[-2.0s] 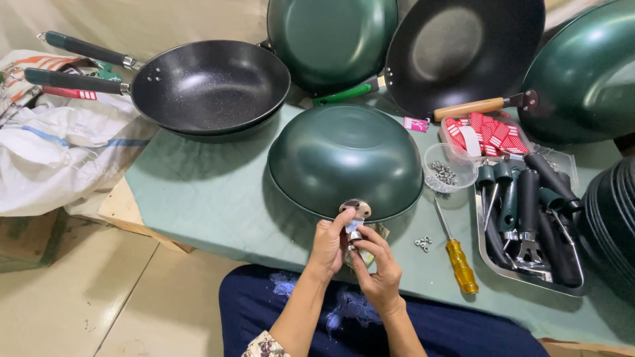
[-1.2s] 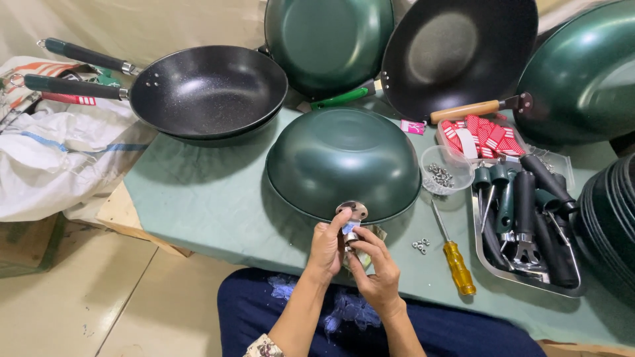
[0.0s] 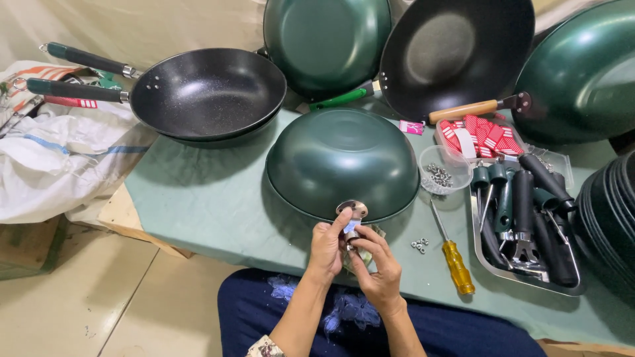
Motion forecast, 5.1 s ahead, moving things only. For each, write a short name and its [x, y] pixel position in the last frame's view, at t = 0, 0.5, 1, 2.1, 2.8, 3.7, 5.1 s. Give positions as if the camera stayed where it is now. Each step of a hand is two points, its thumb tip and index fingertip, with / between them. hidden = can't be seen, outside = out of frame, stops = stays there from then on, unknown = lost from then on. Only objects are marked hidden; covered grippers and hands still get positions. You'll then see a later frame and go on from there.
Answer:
left hand: [350, 210]/[361, 211] [351, 210]/[361, 215] [353, 212]/[356, 222] [360, 201]/[363, 212] [354, 201]/[356, 205] [353, 207]/[353, 207] [359, 210]/[359, 215]
right hand: [353, 252]/[353, 242] [372, 254]/[366, 246] [429, 241]/[428, 237] [373, 216]/[375, 209] [364, 200]/[367, 186] [419, 257]/[420, 238] [392, 236]/[395, 211]

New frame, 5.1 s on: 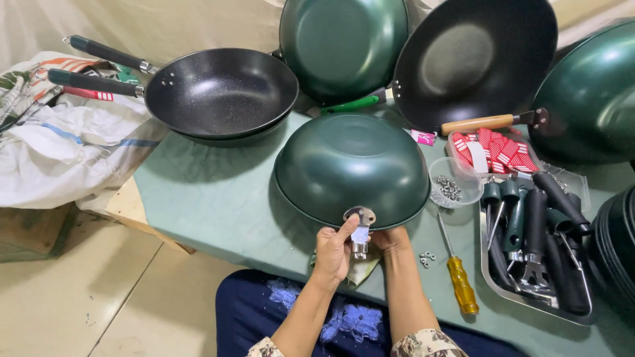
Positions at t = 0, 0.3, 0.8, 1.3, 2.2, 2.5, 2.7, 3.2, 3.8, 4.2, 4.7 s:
shiny metal handle bracket: [360, 229] [358, 231] [357, 235] [359, 236] stops
left hand: [359, 220]/[358, 224] [359, 219]/[354, 230] [355, 225]/[349, 240] [355, 227]/[355, 235] stops
right hand: [391, 247]/[396, 223] [372, 227]/[378, 206] [398, 248]/[410, 223] [432, 264]/[433, 257] [358, 228]/[357, 220] [358, 227]/[357, 222] [358, 224]/[357, 225] [361, 224]/[356, 227] [363, 228]/[353, 223] [361, 234]/[353, 221] [380, 233]/[361, 231]

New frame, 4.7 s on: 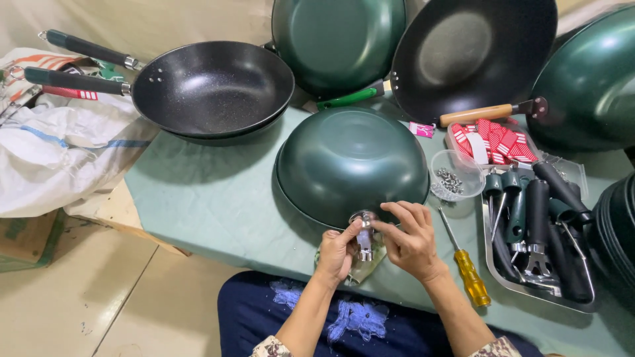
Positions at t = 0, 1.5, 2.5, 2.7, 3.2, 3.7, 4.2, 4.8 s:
dark green wok without handle: [353, 169] [353, 168] [354, 167] [356, 161] [362, 153] stops
shiny metal handle bracket: [364, 232] [364, 234] [366, 230] [369, 219] [374, 204] [375, 204] [371, 207] [372, 209]
small metal nut: [365, 214] hidden [368, 212] [371, 200] [374, 183] [375, 185] [371, 186] [372, 189]
left hand: [363, 222]/[363, 223] [362, 223]/[363, 222] [366, 216]/[366, 225] [367, 204]/[367, 216] [364, 192]/[374, 198] [367, 193]/[378, 198] [368, 195]/[374, 200] [374, 195]/[370, 210]
right hand: [391, 224]/[371, 223] [368, 218]/[370, 212] [391, 216]/[388, 211] [428, 224]/[425, 217] [443, 245]/[440, 238] [438, 254]/[428, 243] [431, 251]/[429, 247] [393, 217]/[394, 211]

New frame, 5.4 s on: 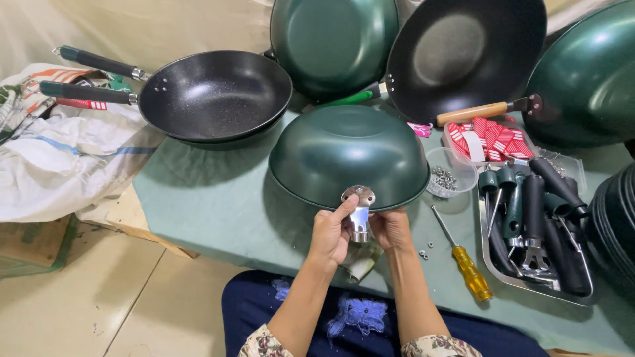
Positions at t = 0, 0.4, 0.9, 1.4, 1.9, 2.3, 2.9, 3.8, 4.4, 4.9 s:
small metal nut: [431, 245] [431, 245] [431, 245] [431, 245] [431, 241] [382, 207] [372, 203] stops
right hand: [366, 201]/[377, 184] [369, 210]/[378, 189] [375, 221]/[385, 191] [435, 241]/[432, 232] [433, 240]/[436, 236] [381, 206]/[386, 200] [374, 200]/[378, 196] [385, 207]/[375, 197] [402, 213]/[378, 200] [376, 202]/[376, 201]

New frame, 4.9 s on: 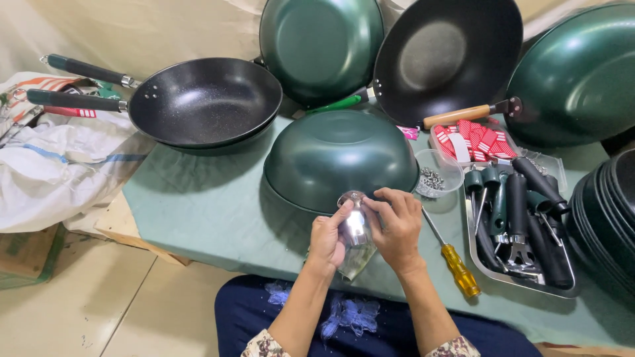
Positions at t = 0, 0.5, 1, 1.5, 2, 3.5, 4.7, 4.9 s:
small metal nut: hidden hidden hidden hidden [415, 257] [415, 257] [366, 216] hidden
left hand: [356, 200]/[354, 215] [354, 203]/[351, 218] [347, 207]/[342, 222] [339, 211]/[341, 221] [343, 204]/[340, 213] [339, 204]/[338, 215] [341, 211]/[348, 217] [341, 207]/[345, 217]
right hand: [366, 203]/[366, 202] [361, 202]/[366, 206] [414, 231]/[413, 229] [416, 250]/[417, 247] [368, 223]/[368, 217] [358, 226]/[354, 205] [368, 229]/[367, 213] [344, 212]/[328, 202]

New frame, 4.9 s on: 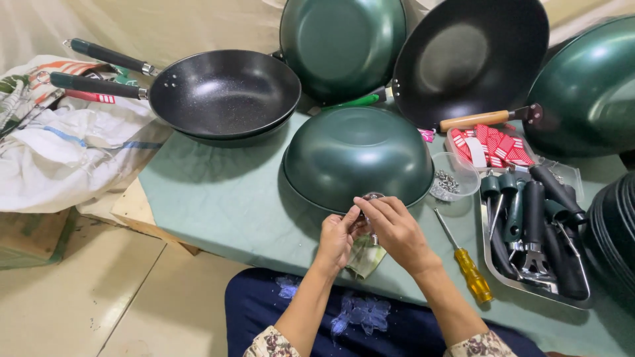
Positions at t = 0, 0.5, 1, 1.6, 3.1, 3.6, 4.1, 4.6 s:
green patterned rag: [365, 256] [365, 256] [365, 256] [365, 256] [365, 256] [365, 256] [363, 257] [432, 241]
left hand: [360, 204]/[363, 214] [359, 205]/[368, 212] [359, 205]/[367, 213] [359, 205]/[367, 212] [359, 204]/[368, 211] [356, 206]/[357, 216] stops
right hand: [367, 209]/[353, 198] [362, 208]/[356, 203] [363, 205]/[361, 201] [367, 207]/[357, 204] [369, 203]/[364, 204] [405, 208]/[389, 210] [365, 235]/[377, 227] [460, 245]/[464, 233]

